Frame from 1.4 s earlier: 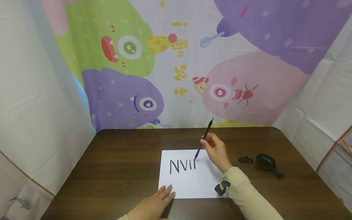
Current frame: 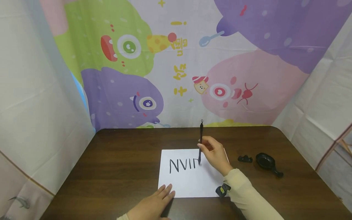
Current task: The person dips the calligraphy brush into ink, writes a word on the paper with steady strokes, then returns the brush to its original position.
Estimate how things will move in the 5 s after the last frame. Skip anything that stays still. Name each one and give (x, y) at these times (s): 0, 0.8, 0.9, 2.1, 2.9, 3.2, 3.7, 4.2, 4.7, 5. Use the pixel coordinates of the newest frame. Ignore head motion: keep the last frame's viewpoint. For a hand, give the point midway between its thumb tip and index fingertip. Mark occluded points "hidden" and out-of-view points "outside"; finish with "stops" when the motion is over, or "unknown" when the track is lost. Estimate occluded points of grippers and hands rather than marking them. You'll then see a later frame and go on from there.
black calligraphy brush: (201, 142) (198, 144) (201, 141) (213, 138) (211, 139) (211, 140) stops
right hand: (196, 142) (193, 143) (195, 141) (207, 138) (206, 140) stops

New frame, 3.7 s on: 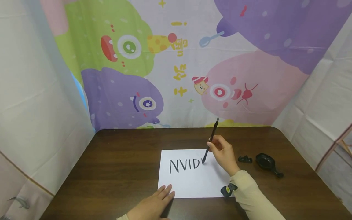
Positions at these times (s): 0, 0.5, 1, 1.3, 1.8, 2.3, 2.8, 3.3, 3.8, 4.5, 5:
black calligraphy brush: (211, 141) (210, 142) (210, 143) (210, 143) (214, 139) (217, 137) (217, 138) (215, 139) (214, 140) (213, 142) (212, 143)
right hand: (205, 141) (205, 141) (204, 142) (204, 142) (209, 138) (211, 137) (210, 138) (209, 139) (208, 140) stops

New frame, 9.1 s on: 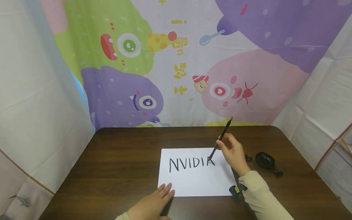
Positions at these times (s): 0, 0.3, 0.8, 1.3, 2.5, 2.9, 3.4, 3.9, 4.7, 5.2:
black calligraphy brush: (220, 139) (219, 140) (219, 141) (220, 140) (233, 133) (241, 132) (248, 129) (247, 132) (244, 140) (242, 143)
right hand: (214, 139) (213, 140) (213, 140) (214, 140) (227, 132) (235, 129) (242, 125) (241, 127) (238, 135) (237, 138)

